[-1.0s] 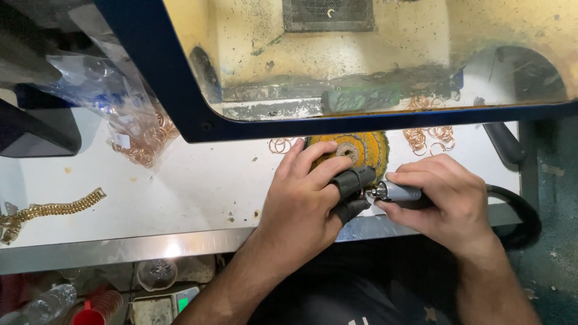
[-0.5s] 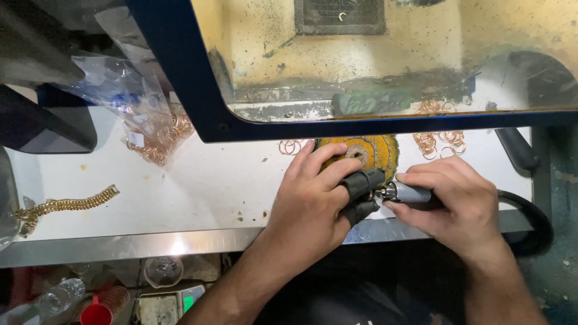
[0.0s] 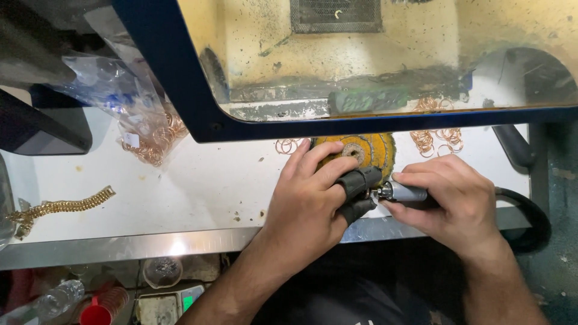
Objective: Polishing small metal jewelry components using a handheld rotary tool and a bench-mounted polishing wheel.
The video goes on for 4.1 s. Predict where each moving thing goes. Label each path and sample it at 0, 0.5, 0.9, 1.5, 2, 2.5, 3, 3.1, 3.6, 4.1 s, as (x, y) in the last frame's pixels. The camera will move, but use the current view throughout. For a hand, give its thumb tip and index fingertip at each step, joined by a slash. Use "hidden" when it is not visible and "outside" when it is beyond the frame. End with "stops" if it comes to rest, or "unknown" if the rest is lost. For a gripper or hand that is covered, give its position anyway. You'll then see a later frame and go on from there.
handheld rotary tool: (406, 192) (407, 193) (409, 193) (407, 192) (408, 191) (406, 191) (469, 187) (465, 186) (464, 183) (461, 181)
left hand: (365, 203)/(363, 179) (353, 203)/(356, 188) (346, 207)/(353, 190) (363, 205)/(357, 184) (369, 203)/(367, 178) (350, 203)/(354, 187) (368, 203)/(346, 197) (367, 204)/(347, 197) (372, 207)/(350, 192) (369, 209)/(344, 192)
right hand: (382, 200)/(399, 176) (383, 201)/(398, 176) (386, 201)/(400, 177) (384, 200)/(400, 176) (384, 200)/(400, 176) (382, 199)/(398, 175) (435, 184)/(472, 173) (435, 183)/(471, 173) (436, 179)/(467, 169) (436, 178)/(465, 168)

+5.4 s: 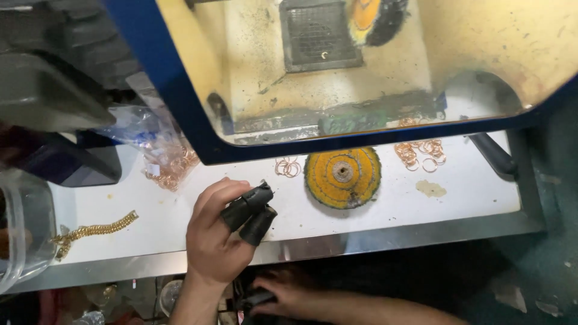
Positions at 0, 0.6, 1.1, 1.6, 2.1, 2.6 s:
left hand: (267, 214)/(251, 189) (273, 220)/(263, 194) (273, 216)/(264, 192) (274, 217)/(264, 191) (275, 218)/(265, 192) (282, 218)/(270, 186)
right hand: (252, 314)/(250, 288) (388, 250)/(381, 245) (439, 173)/(442, 168) (438, 180)/(444, 173) (455, 176)/(457, 172) (388, 184)/(386, 176)

